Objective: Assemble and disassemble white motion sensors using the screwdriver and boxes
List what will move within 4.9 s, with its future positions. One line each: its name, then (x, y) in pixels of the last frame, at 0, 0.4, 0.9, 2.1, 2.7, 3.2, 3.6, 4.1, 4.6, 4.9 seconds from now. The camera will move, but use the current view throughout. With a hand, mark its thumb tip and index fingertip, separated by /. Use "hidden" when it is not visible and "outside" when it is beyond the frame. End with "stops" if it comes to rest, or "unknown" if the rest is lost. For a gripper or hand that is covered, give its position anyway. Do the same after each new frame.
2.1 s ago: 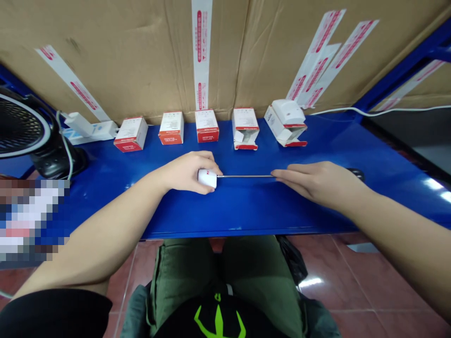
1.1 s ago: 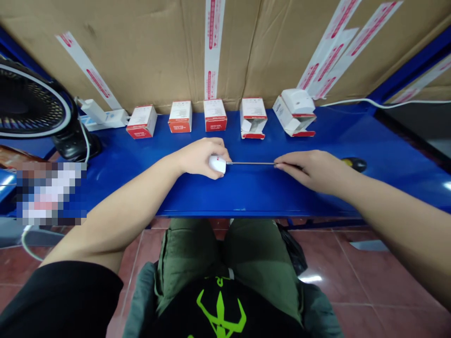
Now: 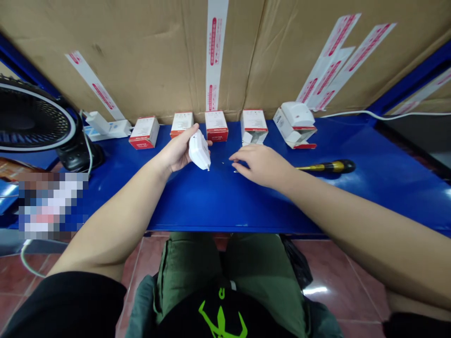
white motion sensor front cover: (199, 150) (201, 153) (209, 158) (204, 167) (210, 170) stops
long screwdriver with yellow and black handle: (304, 168) (304, 168) (304, 168) (304, 168) (305, 170) (294, 172) (295, 172) (295, 172) (297, 174) (299, 171)
left hand: (202, 122)/(206, 141) (205, 124)/(205, 141) (211, 136)/(206, 143) (198, 165)/(207, 154) (204, 183)/(217, 165) (215, 178)/(230, 170) stops
right hand: (233, 163)/(227, 164) (223, 159)/(220, 166) (235, 152)/(237, 151) (272, 149)/(270, 149) (306, 172)/(291, 176) (296, 175)/(283, 175) (296, 174)/(283, 174) (295, 174)/(283, 173) (291, 175)/(290, 184) (290, 175)/(293, 185)

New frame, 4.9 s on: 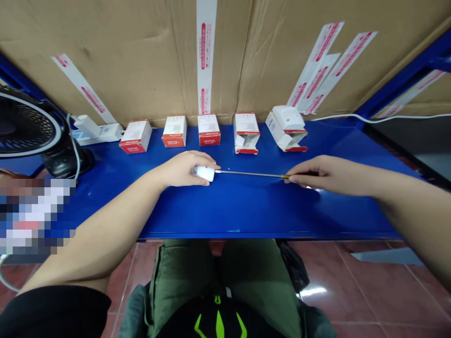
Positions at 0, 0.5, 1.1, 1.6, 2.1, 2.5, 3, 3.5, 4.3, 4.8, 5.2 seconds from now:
white motion sensor front cover: (204, 173) (204, 174) (203, 174) (203, 174) (200, 172) (203, 168) (201, 165) (169, 170) (161, 189) stops
white sensor base with red circuit board: hidden hidden hidden hidden hidden hidden (217, 165) (204, 183) (204, 182) (215, 182) (212, 182)
long screwdriver with yellow and black handle: (288, 177) (288, 180) (287, 177) (285, 179) (287, 179) (286, 171) (286, 171) (286, 171) (321, 152) (341, 143) (293, 94)
left hand: (209, 186)/(220, 172) (208, 186)/(220, 172) (208, 185)/(220, 172) (209, 185)/(218, 173) (207, 181)/(213, 171) (211, 178)/(216, 167) (214, 184)/(211, 157) (185, 170)/(186, 161) (193, 194)/(206, 169) (214, 199)/(221, 173) (217, 168)/(217, 163)
right hand: (281, 180)/(285, 189) (283, 179)/(286, 185) (279, 178)/(283, 185) (276, 179)/(278, 185) (279, 179)/(285, 186) (262, 178)/(260, 163) (213, 177)/(210, 153) (231, 186)/(226, 169) unknown

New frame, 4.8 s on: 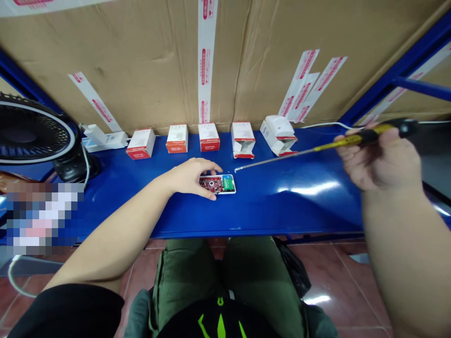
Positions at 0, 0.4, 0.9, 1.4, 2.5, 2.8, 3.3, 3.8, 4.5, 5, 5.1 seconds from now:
long screwdriver with yellow and black handle: (324, 147) (282, 108) (228, 88) (224, 100) (235, 92) (240, 88) (270, 95) (277, 90) (277, 86) (255, 84) (239, 96)
left hand: (217, 200)/(222, 176) (220, 170)/(219, 166) (219, 173)/(214, 170) (207, 185)/(207, 182) (213, 184)/(206, 184) (213, 183)/(207, 183) (222, 166)/(218, 165) (227, 154)/(223, 158) (219, 144)/(216, 151) (204, 165)/(207, 161) (203, 173)/(207, 170)
right hand: (364, 124)/(363, 139) (301, 60)/(305, 81) (223, 41)/(220, 81) (222, 57)/(217, 88) (232, 37)/(231, 77) (240, 26)/(235, 75) (340, 14)/(322, 56) (357, 10)/(331, 45) (352, 17)/(330, 55) (264, 42)/(258, 63) (238, 46)/(241, 77)

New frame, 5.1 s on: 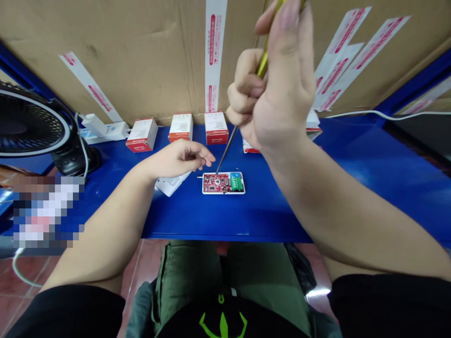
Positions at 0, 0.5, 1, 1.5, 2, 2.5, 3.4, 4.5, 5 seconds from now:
long screwdriver with yellow and black handle: (263, 66) (237, 93) (231, 98) (227, 101) (224, 103) (223, 103) (215, 104) (213, 104) (209, 109)
left hand: (208, 170)/(213, 167) (220, 182)/(216, 179) (219, 183)/(213, 183) (213, 180)/(212, 183) (212, 178)/(210, 183) (210, 178)/(209, 182) (210, 179)/(210, 182) (215, 181)/(214, 186) (213, 181)/(217, 185)
right hand: outside/(266, 39) (233, 23)/(234, 70) (223, 41)/(225, 77) (217, 44)/(220, 81) (212, 55)/(220, 81) (219, 32)/(209, 81) (199, 68)/(205, 84) (172, 116)/(220, 77) (190, 105)/(216, 94)

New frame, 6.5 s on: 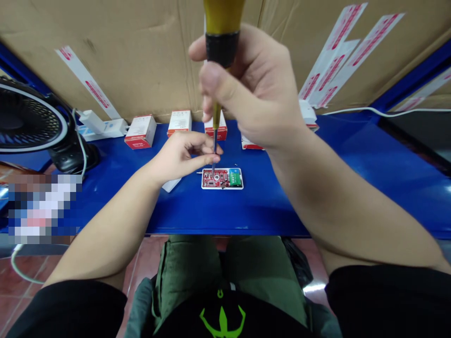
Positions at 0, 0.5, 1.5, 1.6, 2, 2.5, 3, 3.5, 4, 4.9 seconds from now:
white motion sensor front cover: (171, 184) (171, 184) (172, 175) (170, 175) (210, 163) (224, 173) (225, 175) (224, 175) (225, 174) (221, 163)
white sensor base with red circuit board: (222, 178) (222, 178) (222, 178) (222, 178) (222, 178) (222, 178) (233, 186) (232, 186) (233, 185) (242, 164)
long screwdriver with yellow and black handle: hidden hidden (282, 157) (284, 159) (321, 175) stops
left hand: (226, 162)/(207, 162) (221, 163)/(205, 167) (177, 182)/(179, 158) (173, 181)/(178, 159) (203, 178)/(217, 156) (218, 184)/(232, 166) (221, 190)/(231, 172) (219, 188)/(231, 170) (220, 188)/(230, 169) (224, 185)/(225, 157)

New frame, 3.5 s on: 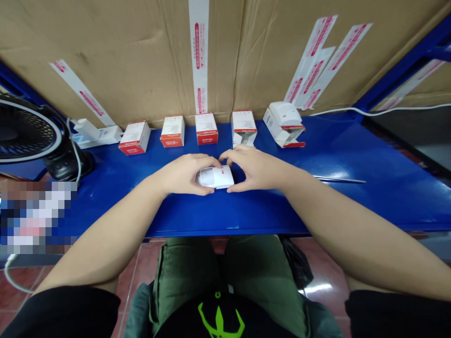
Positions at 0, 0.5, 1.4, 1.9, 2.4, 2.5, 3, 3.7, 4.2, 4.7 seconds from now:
white motion sensor front cover: (215, 177) (215, 176) (210, 167) (211, 166) (210, 165) (210, 165) stops
white sensor base with red circuit board: (221, 188) (222, 187) (224, 167) (226, 166) (227, 164) (227, 165) (224, 165) (224, 166) (225, 166) (215, 177)
left hand: (211, 190)/(221, 173) (212, 191)/(220, 172) (214, 187)/(214, 160) (213, 184)/(214, 161) (212, 184)/(215, 157) (211, 184)/(215, 158) (212, 185)/(216, 158) (212, 186)/(216, 158) (214, 186)/(218, 158) (204, 180)/(217, 162)
right hand: (226, 192)/(216, 165) (225, 190)/(217, 164) (215, 188)/(224, 151) (214, 184)/(217, 154) (214, 184)/(222, 149) (214, 185)/(222, 149) (214, 186)/(224, 149) (215, 186)/(224, 150) (215, 186)/(223, 152) (216, 179)/(220, 152)

